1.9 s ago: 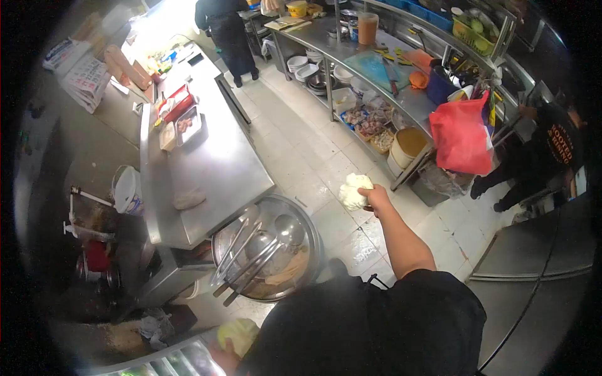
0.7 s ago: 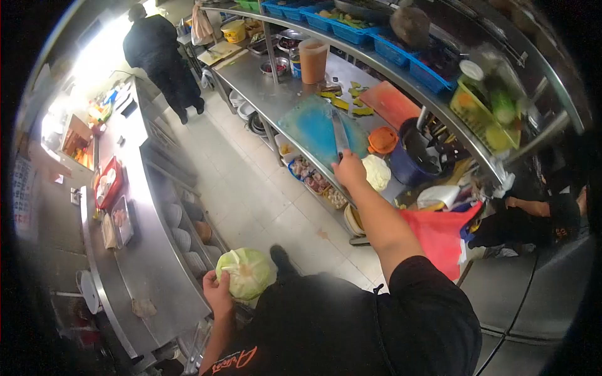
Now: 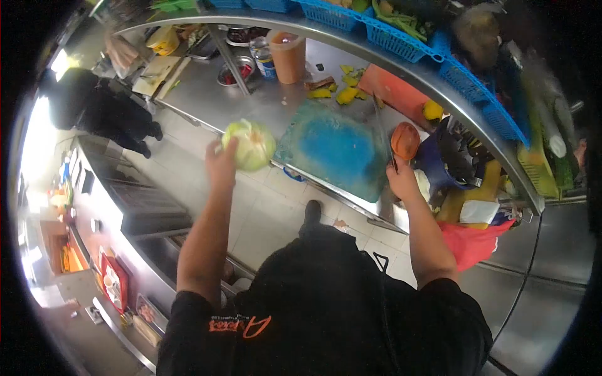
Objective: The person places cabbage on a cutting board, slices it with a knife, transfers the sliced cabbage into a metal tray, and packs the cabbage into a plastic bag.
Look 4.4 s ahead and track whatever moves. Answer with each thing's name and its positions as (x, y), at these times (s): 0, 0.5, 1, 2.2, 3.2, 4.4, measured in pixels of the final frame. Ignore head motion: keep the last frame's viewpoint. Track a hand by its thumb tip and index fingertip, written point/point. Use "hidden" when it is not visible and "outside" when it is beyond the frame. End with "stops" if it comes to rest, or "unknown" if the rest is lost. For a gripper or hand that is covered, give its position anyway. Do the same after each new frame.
green cabbage: (249, 146) (256, 101) (256, 101) (256, 101) (256, 101) (310, 131)
large chef's knife: (385, 139) (376, 158) (363, 155) (398, 202) (383, 169) (353, 177)
left hand: (233, 140)/(222, 140) (269, 156)/(263, 150) (278, 153)/(280, 154) (328, 194)/(331, 185) (318, 183)/(314, 155) (292, 150)/(306, 111)
right hand: (387, 167)/(393, 160) (370, 179)/(376, 179) (359, 194)/(364, 188) (373, 227)/(374, 224) (364, 206)/(365, 207) (343, 211)/(345, 210)

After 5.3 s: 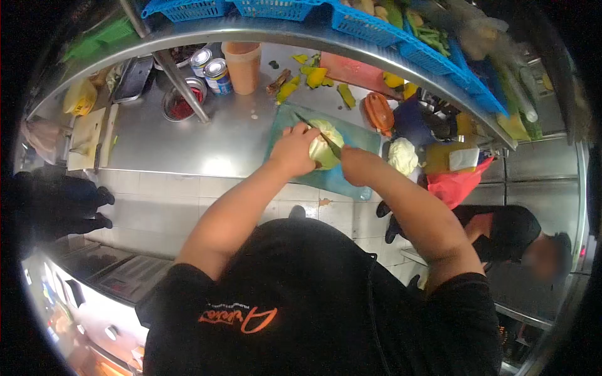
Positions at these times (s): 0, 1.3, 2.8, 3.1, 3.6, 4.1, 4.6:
green cabbage: (321, 145) (309, 134) (322, 134) (306, 133) (323, 146) (318, 156) (322, 172)
large chef's knife: (323, 136) (356, 142) (331, 175) (350, 174) (399, 193) stops
left hand: (316, 164)/(318, 134) (295, 140)/(283, 119) (320, 141)/(304, 120) (305, 132)/(293, 119) (317, 147)/(316, 139) (311, 161)/(301, 147) (315, 177)/(314, 163)
right hand: (351, 166)/(349, 159) (362, 175)/(362, 168) (338, 197)/(339, 189) (374, 201)/(367, 185) (323, 159)/(319, 149) (312, 169)/(316, 157) (331, 191)/(326, 172)

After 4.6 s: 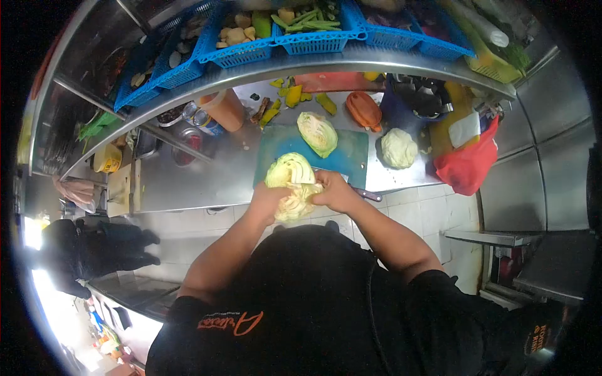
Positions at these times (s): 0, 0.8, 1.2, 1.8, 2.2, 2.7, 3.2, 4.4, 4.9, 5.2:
green cabbage: (292, 184) (274, 175) (276, 184) (264, 180) (255, 169) (289, 171) (294, 171) (298, 169) (293, 169) (290, 169)
green cabbage half: (317, 133) (312, 131) (312, 90) stops
large chef's knife: (356, 189) (356, 189) (356, 189) (297, 150) (300, 146) (332, 150) (321, 175) (299, 173) (285, 158) (283, 153)
left hand: (291, 190)/(293, 177) (272, 179)/(267, 167) (272, 188)/(266, 174) (262, 183)/(259, 172) (249, 174)/(240, 161) (280, 185)/(282, 165) (289, 173)/(294, 156) (286, 175)/(292, 160) (284, 177)/(286, 162) (279, 181)/(280, 162)
right hand: (308, 200)/(303, 183) (317, 139)/(324, 114) (339, 144)/(341, 127) (354, 173)/(353, 157) (349, 170)/(353, 165) (345, 191)/(350, 189) (348, 206)/(349, 201) (321, 190)/(318, 182) (314, 186)/(313, 180) (325, 185)/(324, 178)

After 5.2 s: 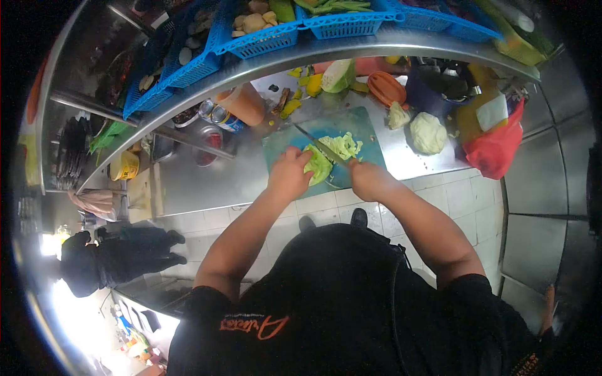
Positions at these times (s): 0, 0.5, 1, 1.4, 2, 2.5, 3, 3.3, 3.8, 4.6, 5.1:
green cabbage: (321, 161) (321, 162) (317, 159) (317, 161) (316, 159) (314, 158) (317, 155) (318, 153) (318, 152) (320, 147) (324, 150)
large chef's knife: (325, 149) (315, 152) (320, 153) (310, 153) (307, 156) (303, 157) (300, 159) (300, 164) (307, 152) (296, 164) (304, 166)
left hand: (310, 174)/(310, 154) (311, 171)/(313, 153) (309, 173)/(306, 153) (305, 169)/(304, 153) (304, 175)/(302, 157) (302, 172)/(299, 156) (300, 179)/(294, 165) (300, 180)/(295, 166) (303, 177)/(295, 161) (302, 180)/(297, 168) (308, 184)/(301, 172)
right hand: (359, 176)/(356, 169) (345, 182)/(342, 172) (351, 179)/(349, 172) (348, 179)/(346, 172) (337, 184)/(337, 177) (332, 181)/(330, 173) (328, 179)/(325, 174) (326, 186)/(325, 179) (346, 173)/(342, 165) (329, 180)/(327, 174) (334, 185)/(331, 176)

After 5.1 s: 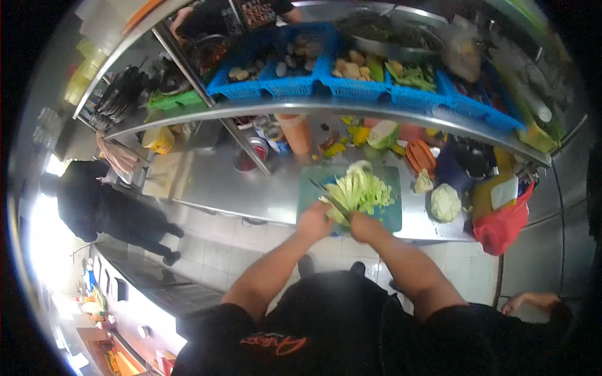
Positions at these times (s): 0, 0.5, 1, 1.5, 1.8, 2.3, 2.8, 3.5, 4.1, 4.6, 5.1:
green cabbage: (356, 195) (356, 193) (356, 191) (353, 190) (353, 190) (353, 190) (353, 190) (353, 190) (353, 190) (345, 195) (357, 177)
large chef's knife: (334, 203) (340, 209) (333, 206) (326, 211) (339, 207) (322, 199) (380, 204) (406, 191) (399, 174) stops
rectangular metal tray: hidden hidden hidden hidden hidden hidden hidden (130, 199) (264, 214) (278, 199) (278, 199)
left hand: (332, 220)/(329, 207) (333, 218)/(329, 206) (331, 218)/(327, 213) (240, 201)/(239, 195) (101, 127)/(102, 127) (104, 108)/(102, 106) (89, 131)/(83, 132) (138, 229)/(135, 229) (261, 250)/(257, 246) (333, 225)/(314, 207) (367, 184)/(334, 165)
right hand: (355, 227)/(354, 219) (374, 228)/(367, 217) (356, 222)/(357, 218) (345, 236)/(353, 232) (342, 237)/(353, 225) (325, 229)/(334, 233) (370, 234)/(377, 236) (409, 210)/(414, 205) (394, 195)/(404, 182) (346, 190)/(354, 162) (351, 178)/(355, 163)

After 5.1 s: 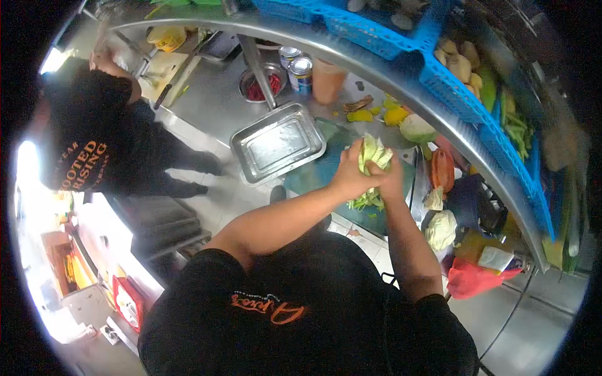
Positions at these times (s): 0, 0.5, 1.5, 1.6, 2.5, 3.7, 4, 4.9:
green cabbage: (373, 160) (273, 131) (279, 139) stops
green cabbage half: (417, 129) (417, 129) (417, 129) (417, 129) (417, 129) (407, 173) (381, 155) (382, 171)
large chef's knife: (414, 179) (414, 179) (414, 179) (414, 179) (414, 179) (421, 243) (409, 219) (377, 207)
rectangular metal tray: (277, 143) (277, 143) (277, 143) (277, 143) (269, 145) (300, 147) (314, 148) (314, 148)
left hand: (382, 180)/(356, 137) (281, 141)/(259, 121) (229, 149)/(228, 147) (227, 157)/(226, 155) (241, 165)/(240, 163) (400, 169)/(418, 162) (370, 155)/(379, 130) (387, 167)/(385, 147)
right hand: (368, 162)/(379, 146) (273, 139)/(279, 113) (339, 200)/(337, 178) (346, 196)/(343, 182) (289, 136)/(288, 132) (401, 280)/(405, 273) (410, 259)/(409, 262) (392, 239)/(392, 231)

